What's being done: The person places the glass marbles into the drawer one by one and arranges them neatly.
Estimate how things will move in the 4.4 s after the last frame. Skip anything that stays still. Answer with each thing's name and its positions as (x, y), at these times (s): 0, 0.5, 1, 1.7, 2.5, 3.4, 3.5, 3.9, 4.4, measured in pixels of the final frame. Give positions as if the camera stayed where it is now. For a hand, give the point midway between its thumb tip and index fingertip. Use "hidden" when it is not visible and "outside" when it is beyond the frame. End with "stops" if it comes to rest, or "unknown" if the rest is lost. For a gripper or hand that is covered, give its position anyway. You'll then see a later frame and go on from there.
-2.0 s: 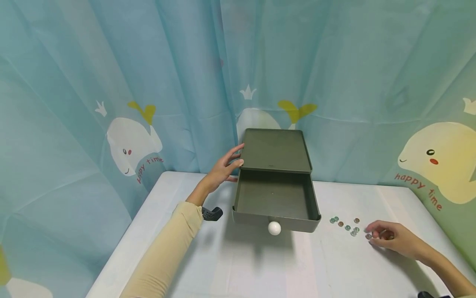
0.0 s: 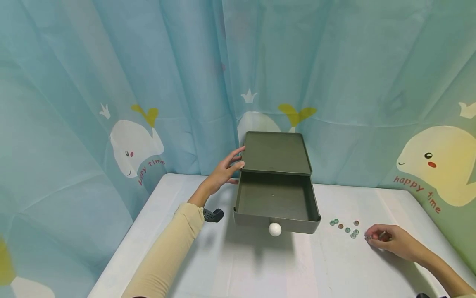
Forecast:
dark glass marble: (367, 238) (367, 238) (367, 237) (371, 231) (368, 220) (369, 208) (369, 206) (369, 198) (364, 184)
right hand: (369, 241) (369, 241) (369, 240) (374, 234) (370, 224) (371, 213) (372, 211) (371, 204) (365, 189)

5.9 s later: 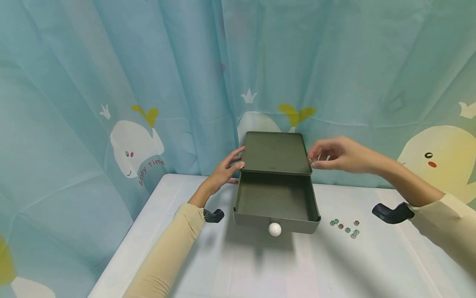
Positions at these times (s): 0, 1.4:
dark glass marble: (310, 161) (251, 173)
right hand: (314, 165) (253, 176)

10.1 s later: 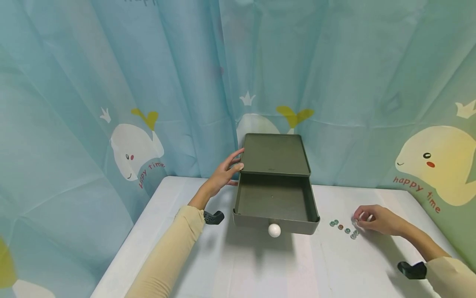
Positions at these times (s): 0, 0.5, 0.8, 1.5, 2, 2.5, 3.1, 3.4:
reddish-brown glass marble: (355, 220) (357, 204) (359, 194) (358, 167) (354, 162) (346, 152) (318, 147) (299, 150)
right hand: (358, 224) (359, 208) (360, 198) (359, 173) (356, 167) (347, 158) (319, 152) (300, 155)

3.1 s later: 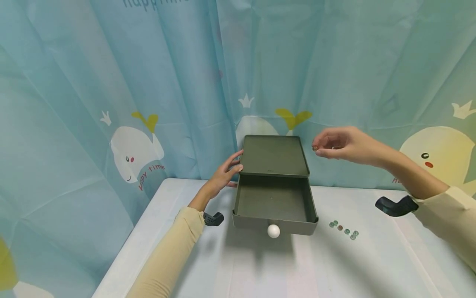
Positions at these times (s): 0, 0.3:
reddish-brown glass marble: (315, 148) (297, 151)
right hand: (317, 153) (298, 156)

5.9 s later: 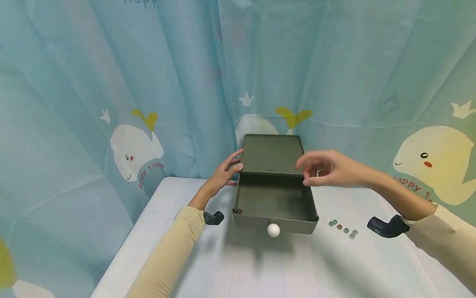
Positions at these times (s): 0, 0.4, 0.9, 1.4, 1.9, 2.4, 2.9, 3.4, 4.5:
right hand: (302, 178) (320, 181) (338, 186) (342, 190) (340, 196) (334, 205) (331, 212) (332, 218) (332, 225)

